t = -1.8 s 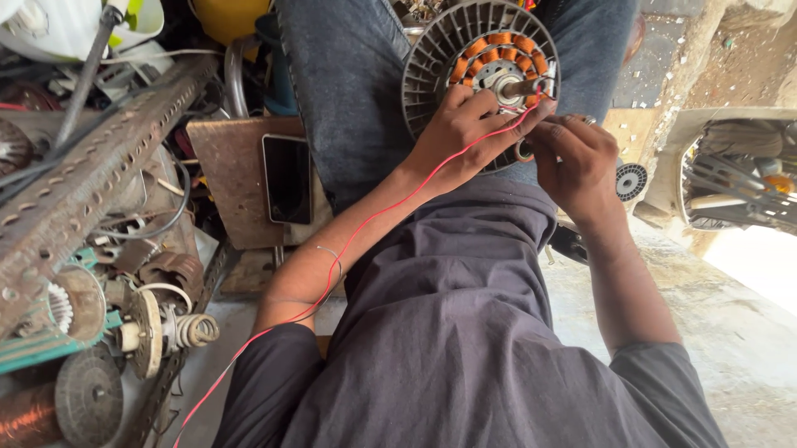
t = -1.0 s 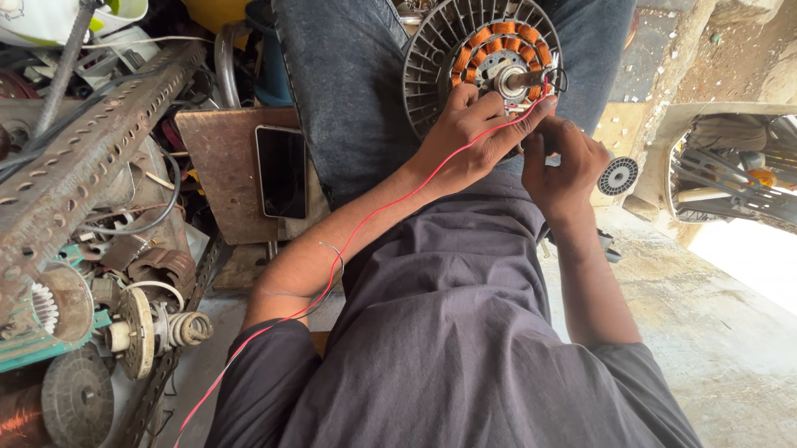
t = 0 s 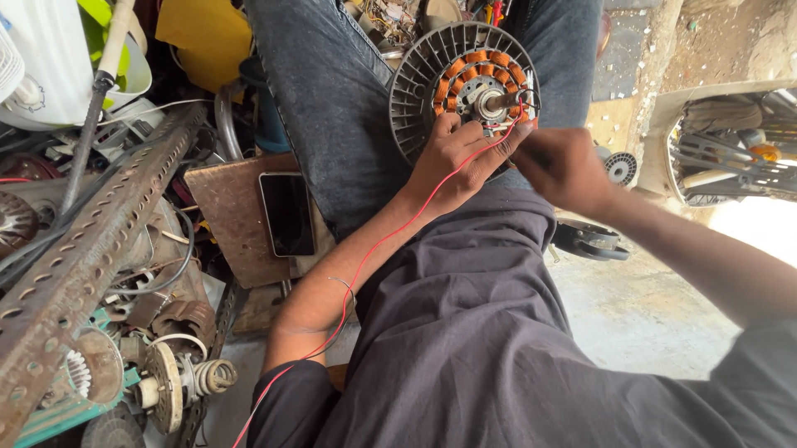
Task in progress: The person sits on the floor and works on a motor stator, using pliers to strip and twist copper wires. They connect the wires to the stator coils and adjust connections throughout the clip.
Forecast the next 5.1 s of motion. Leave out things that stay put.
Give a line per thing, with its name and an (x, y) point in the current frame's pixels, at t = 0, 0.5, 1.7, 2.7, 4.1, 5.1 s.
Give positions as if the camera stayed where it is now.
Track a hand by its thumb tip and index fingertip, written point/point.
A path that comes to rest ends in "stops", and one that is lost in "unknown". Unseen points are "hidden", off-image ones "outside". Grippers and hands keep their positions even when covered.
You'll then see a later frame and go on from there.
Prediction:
copper-wound motor stator in round finned housing: (471, 95) (470, 92) (476, 95) (479, 99) (490, 103) (509, 106)
left hand: (501, 148)/(532, 121) (506, 148)/(534, 120) (505, 154)/(540, 132) (497, 154)/(535, 135) (509, 159)/(543, 129) (506, 151)/(524, 142)
right hand: (517, 160)/(522, 153) (519, 154)/(516, 144) (517, 143)/(515, 163) (519, 155)/(518, 171) (517, 168)/(526, 166) (514, 173)/(522, 158)

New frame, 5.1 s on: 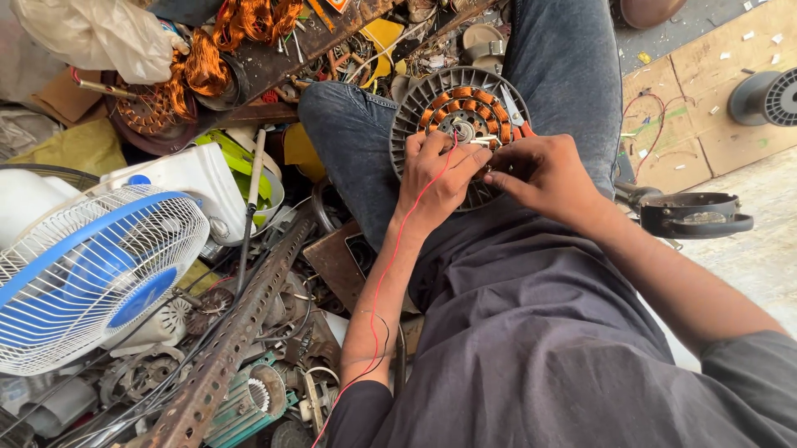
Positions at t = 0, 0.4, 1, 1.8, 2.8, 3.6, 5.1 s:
long red and black lead wire: (377, 286) (376, 289) (374, 290) (382, 291) (394, 274) (391, 281) (349, 308)
left hand: (475, 163)/(486, 150) (478, 163)/(491, 148) (480, 161)/(497, 138) (469, 163)/(460, 154) (463, 148)/(451, 127) (464, 150)/(454, 138) (434, 154)/(426, 150)
right hand: (492, 178)/(497, 162) (496, 162)/(499, 153) (503, 168)/(502, 156) (487, 178)/(494, 155) (489, 167)/(500, 160) (485, 163)/(490, 148) (472, 162)/(470, 148)

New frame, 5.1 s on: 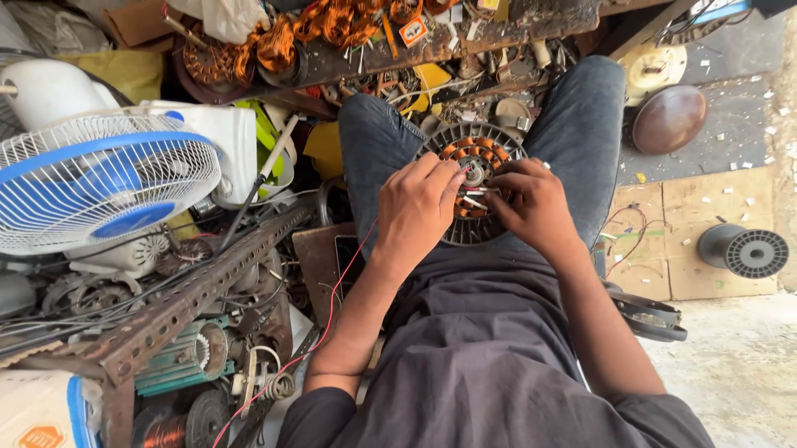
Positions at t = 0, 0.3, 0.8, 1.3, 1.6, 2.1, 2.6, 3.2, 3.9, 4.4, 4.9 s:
orange-handled scissors: hidden (522, 193) (524, 198) (537, 195) (535, 232) (481, 226) (491, 229) (498, 232) (508, 232) stops
long red and black lead wire: (336, 286) (335, 286) (342, 289) (349, 294) (373, 302) (395, 316) (387, 337) (384, 337) (396, 340) stops
left hand: (461, 175)/(455, 169) (454, 178)/(448, 176) (454, 178)/(448, 176) (463, 184)/(457, 179) (473, 188)/(467, 187) (486, 186)/(479, 181) (475, 195)/(472, 192) (470, 199)/(468, 192) (485, 198)/(483, 194) stops
right hand: (489, 196)/(492, 183) (524, 215)/(530, 200) (520, 217)/(529, 194) (534, 214)/(553, 168) (535, 250)/(533, 216) (485, 257)/(478, 228) (496, 261)/(487, 234) (502, 260)/(492, 241) (510, 267)/(504, 229) (512, 261)/(511, 236) (503, 265)/(502, 241)

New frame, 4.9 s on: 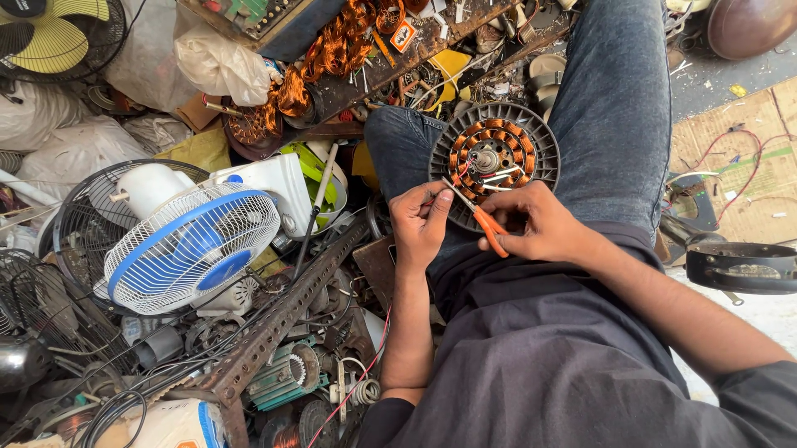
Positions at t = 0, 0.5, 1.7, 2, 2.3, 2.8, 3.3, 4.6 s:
copper-wound motor stator in round finned housing: (493, 161) (493, 161) (468, 158) (467, 156) (466, 154) (475, 156) stops
orange-handled scissors: (479, 214) (477, 244) (464, 173) (464, 173) (464, 173) (464, 173) hidden hidden
long red and black lead wire: (386, 330) (373, 354) (311, 380) (297, 386) stops
left hand: (448, 189)/(452, 187) (429, 201)/(430, 199) (416, 154)/(413, 148) (406, 152)/(406, 146) (402, 148)/(403, 143) (377, 160)/(391, 153) (410, 164)/(406, 160) (417, 147)/(412, 141)
right hand: (482, 247)/(480, 223) (490, 277)/(479, 245) (450, 179)/(452, 165) (452, 178)/(457, 168) (454, 170)/(457, 161) (456, 172)/(455, 162) (457, 173)/(458, 161) (455, 179)/(455, 167)

